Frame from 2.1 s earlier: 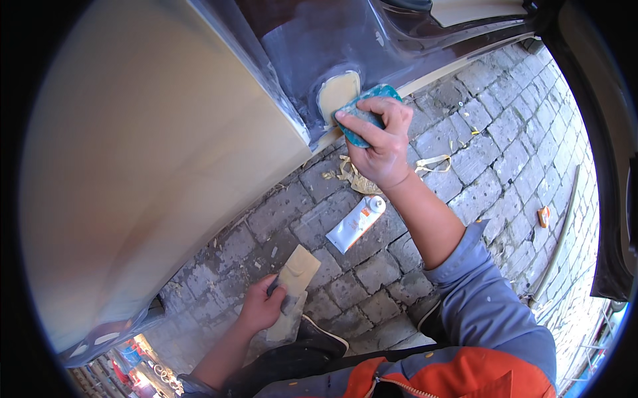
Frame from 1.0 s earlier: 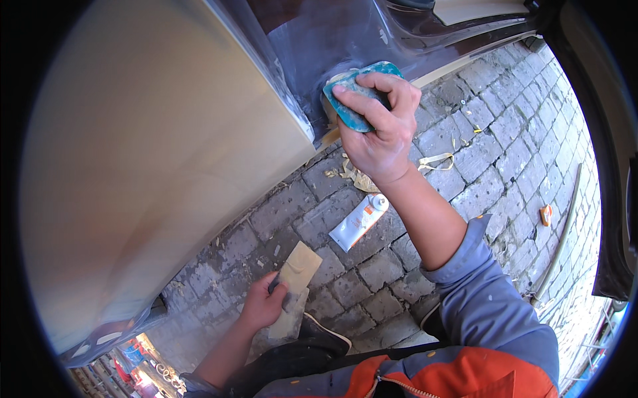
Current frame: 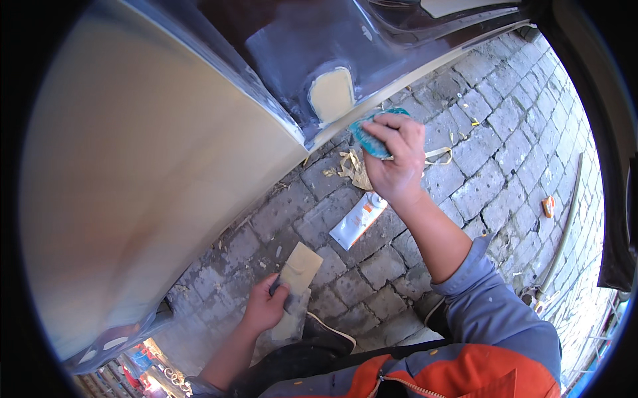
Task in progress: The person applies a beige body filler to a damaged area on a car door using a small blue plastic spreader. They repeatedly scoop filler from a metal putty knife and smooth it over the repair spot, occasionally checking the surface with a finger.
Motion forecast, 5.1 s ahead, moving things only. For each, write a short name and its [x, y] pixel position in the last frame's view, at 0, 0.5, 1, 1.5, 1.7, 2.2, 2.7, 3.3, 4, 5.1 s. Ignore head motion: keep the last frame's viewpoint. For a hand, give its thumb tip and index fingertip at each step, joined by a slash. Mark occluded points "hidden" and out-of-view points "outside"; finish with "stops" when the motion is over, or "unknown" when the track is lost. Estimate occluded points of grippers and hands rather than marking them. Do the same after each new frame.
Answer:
blue plastic spreader: [379, 130] [391, 131] [378, 116] [366, 112] [365, 106] [376, 119] [377, 118] [367, 107] [360, 89] [355, 107]
right hand: [369, 140]/[366, 125] [386, 123]/[388, 116] [368, 110]/[371, 106] [358, 90]/[361, 89] [357, 82]/[358, 81] [370, 103]/[370, 104] [372, 98]/[373, 100] [360, 82]/[362, 80] [347, 86]/[351, 82] [366, 78]/[365, 76]

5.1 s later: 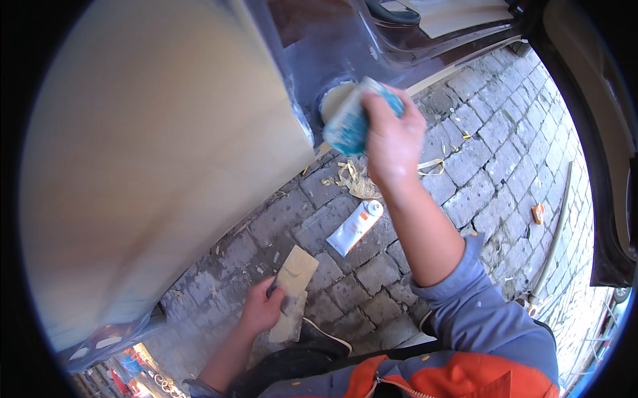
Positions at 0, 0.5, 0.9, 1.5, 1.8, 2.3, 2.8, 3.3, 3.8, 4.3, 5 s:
blue plastic spreader: [360, 116] [370, 105] [366, 113] [372, 129] [375, 117] [375, 127] [383, 113] [390, 119] [381, 118] [377, 120] [362, 135]
right hand: [371, 90]/[370, 88] [364, 119]/[353, 107] [353, 126]/[344, 115] [362, 148]/[351, 135] [371, 140]/[355, 125] [377, 146]/[358, 130] [378, 116]/[379, 101] [384, 122]/[383, 109] [374, 124]/[371, 113] [367, 121]/[366, 110] [356, 134]/[359, 121]

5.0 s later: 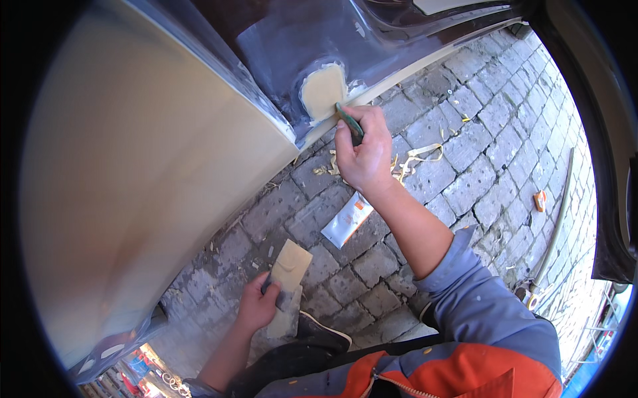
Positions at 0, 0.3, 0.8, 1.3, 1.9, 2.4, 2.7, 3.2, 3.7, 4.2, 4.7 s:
blue plastic spreader: [350, 123] [383, 104] [331, 137] [317, 136] [345, 211] [344, 217] [327, 229] [387, 108] [367, 108] [335, 134] [367, 123]
metal putty knives with filler: [286, 283] [287, 284] [288, 284] [286, 286] [293, 267] [273, 260] [279, 259] [282, 275] stops
left hand: [278, 285]/[282, 277] [278, 284]/[283, 278] [278, 285]/[282, 279] [277, 286]/[282, 281] [271, 279]/[278, 258] [263, 273]/[266, 260] [269, 275]/[272, 262] [269, 279]/[274, 275] stops
right hand: [343, 122]/[346, 108] [375, 104]/[378, 93] [328, 143]/[327, 125] [330, 146]/[314, 124] [369, 199]/[345, 165] [331, 219]/[325, 203] [320, 230]/[311, 215] [380, 108]/[382, 94] [360, 106]/[365, 95] [327, 134]/[333, 120] [358, 124]/[359, 111]

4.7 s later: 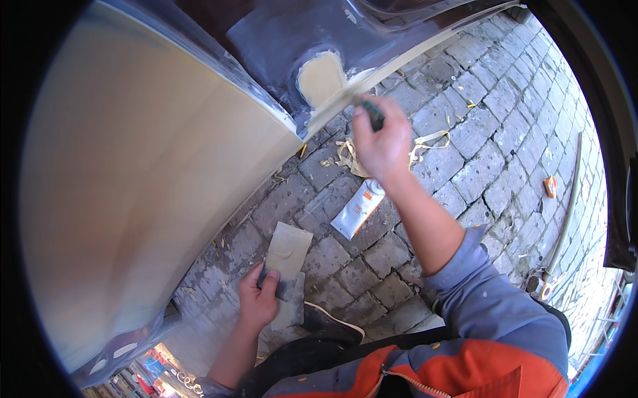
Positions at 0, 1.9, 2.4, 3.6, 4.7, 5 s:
blue plastic spreader: [370, 110] [361, 98] [359, 85] [363, 90] [342, 113] [336, 84]
right hand: [361, 112]/[361, 99] [357, 82]/[352, 82] [346, 63]/[343, 62] [353, 90]/[358, 82] [345, 94]/[348, 93] [342, 59]/[344, 56]

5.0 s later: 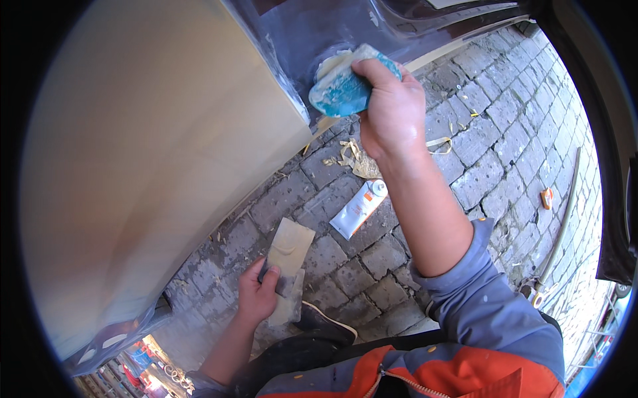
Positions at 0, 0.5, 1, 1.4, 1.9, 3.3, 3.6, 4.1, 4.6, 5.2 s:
blue plastic spreader: [351, 84] [369, 106] [351, 80] [355, 99] [354, 112] [317, 242] [374, 128] [332, 102] [331, 101] [345, 108]
right hand: [359, 59]/[360, 56] [370, 111]/[356, 96] [343, 107]/[326, 84] [345, 119]/[329, 106] [343, 130]/[330, 119] [336, 255]/[306, 249] [361, 137]/[356, 115] [341, 121]/[312, 92] [346, 112]/[313, 87] [357, 121]/[326, 95]

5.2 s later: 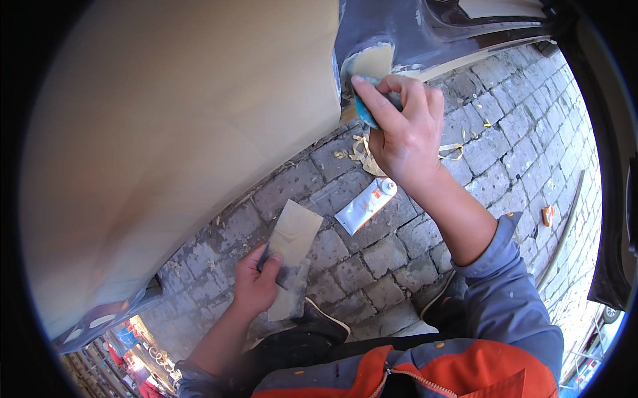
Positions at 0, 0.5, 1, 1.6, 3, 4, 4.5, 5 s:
blue plastic spreader: [375, 100] [369, 80] [355, 104] [355, 116] [349, 118] [364, 120] [350, 113] [355, 133]
metal putty knives with filler: [291, 254] [291, 254] [289, 254] [288, 253] [285, 253] [286, 256] [282, 257] [276, 260]
left hand: [278, 256]/[285, 249] [278, 255]/[286, 250] [276, 255]/[284, 249] [276, 254]/[284, 248] [272, 253]/[280, 247] [272, 257]/[281, 251] [268, 260]/[277, 252] [261, 263]/[269, 249]
right hand: [384, 115]/[358, 85] [376, 92]/[359, 58] [362, 114]/[349, 87] [363, 124]/[349, 103] [362, 129]/[344, 109] [372, 133]/[353, 112] [354, 124]/[345, 107] [370, 139]/[352, 125]

